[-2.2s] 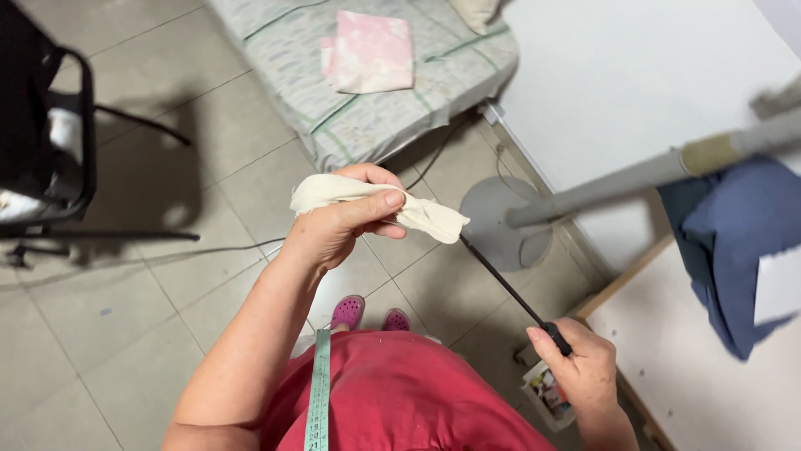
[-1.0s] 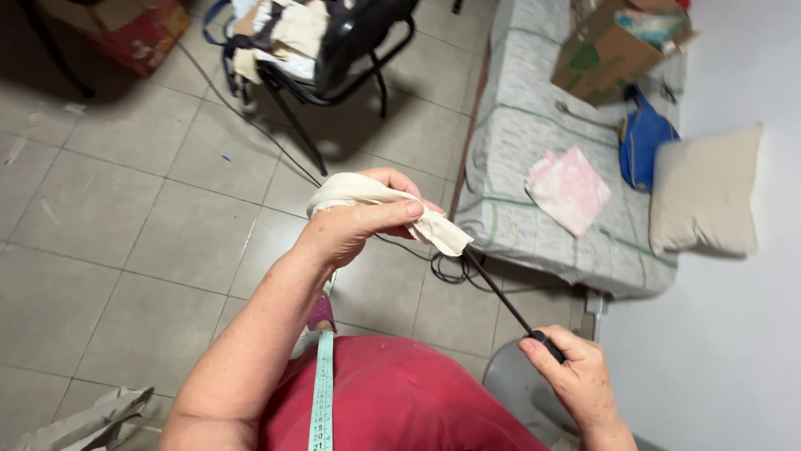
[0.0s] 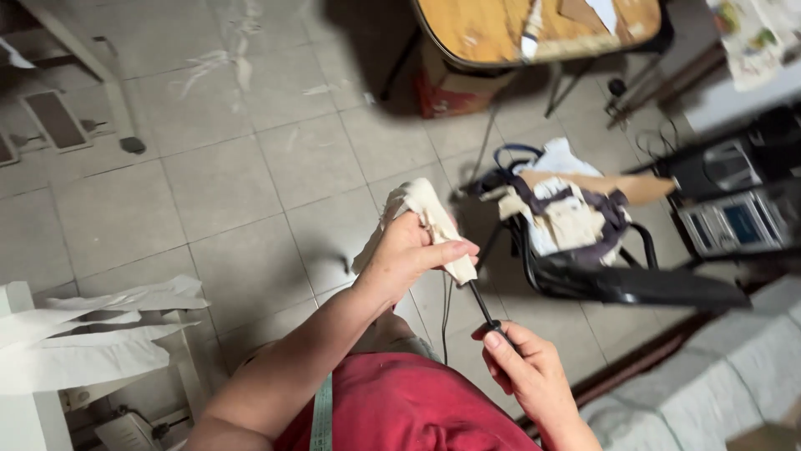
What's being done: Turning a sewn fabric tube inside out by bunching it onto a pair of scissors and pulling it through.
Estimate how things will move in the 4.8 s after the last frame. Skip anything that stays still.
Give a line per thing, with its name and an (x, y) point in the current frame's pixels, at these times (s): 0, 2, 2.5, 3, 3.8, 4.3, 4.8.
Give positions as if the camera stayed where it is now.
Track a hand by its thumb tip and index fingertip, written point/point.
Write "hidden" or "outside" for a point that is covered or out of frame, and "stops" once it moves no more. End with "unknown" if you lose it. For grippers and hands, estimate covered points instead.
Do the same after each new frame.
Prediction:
cream fabric tube: (428, 210) outside outside outside outside outside outside
black-handled metal rod: (486, 313) outside outside outside outside outside outside
right hand: (490, 336)/(476, 344) outside outside outside outside outside outside

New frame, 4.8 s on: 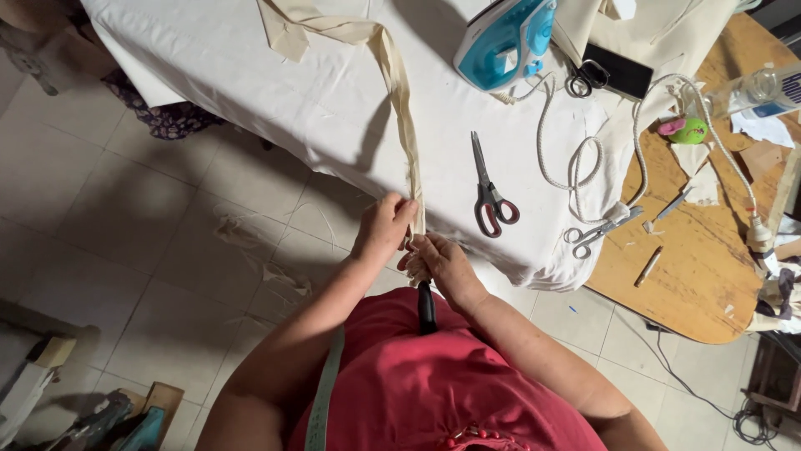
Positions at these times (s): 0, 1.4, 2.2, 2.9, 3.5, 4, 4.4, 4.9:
cream fabric tube: (405, 125) (368, 124) (363, 133) (383, 139) (389, 147) (398, 154) (390, 154) (390, 158)
left hand: (416, 201)/(410, 215) (401, 212)/(401, 223) (392, 188)/(391, 201) (403, 170)/(398, 185) (401, 187)/(392, 208) (416, 207)/(413, 220) (402, 168)/(394, 185) (400, 185)/(400, 198)
right hand: (407, 234)/(401, 249) (404, 213)/(401, 235) (391, 211)/(385, 229) (392, 179)/(388, 193) (402, 169)/(398, 183) (409, 163)/(398, 183) (393, 166)/(388, 184) (399, 156)/(395, 173)

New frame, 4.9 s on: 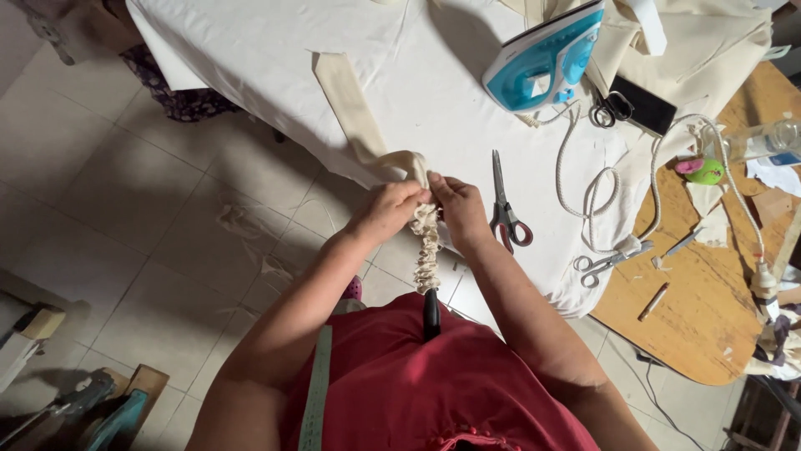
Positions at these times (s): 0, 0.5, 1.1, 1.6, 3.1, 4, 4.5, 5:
cream fabric tube: (417, 169) (419, 182) (426, 199) (425, 213) (435, 224) (441, 222) (438, 218) (439, 213)
left hand: (425, 197)/(422, 210) (419, 198)/(417, 215) (420, 205)/(425, 209) (421, 187)/(411, 199) (437, 210)/(430, 214) (447, 214)/(435, 209) (456, 174)/(446, 156) (443, 170)/(442, 161)
right hand: (427, 168)/(420, 184) (428, 188)/(429, 203) (441, 202)/(437, 215) (425, 193)/(417, 210) (445, 183)/(437, 209) (448, 186)/(438, 193) (460, 197)/(448, 201) (464, 199)/(450, 203)

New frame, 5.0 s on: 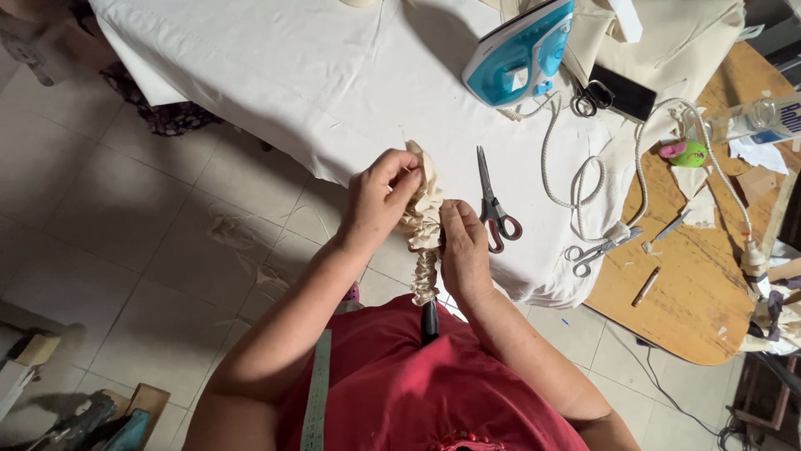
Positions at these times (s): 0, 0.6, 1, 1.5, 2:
cream fabric tube: (423, 215) (423, 216) (423, 223) (432, 207) (387, 114)
black-handled metal rod: (428, 312) (431, 316) (434, 318) (451, 313) (500, 282)
left hand: (423, 172)/(422, 164) (412, 158)/(420, 167) (421, 187)/(427, 169) (444, 158)/(434, 184) (355, 45)/(357, 49)
right hand: (448, 200)/(434, 204) (444, 203)/(430, 210) (445, 203)/(429, 212) (423, 237)/(423, 261) (482, 286)/(488, 275)

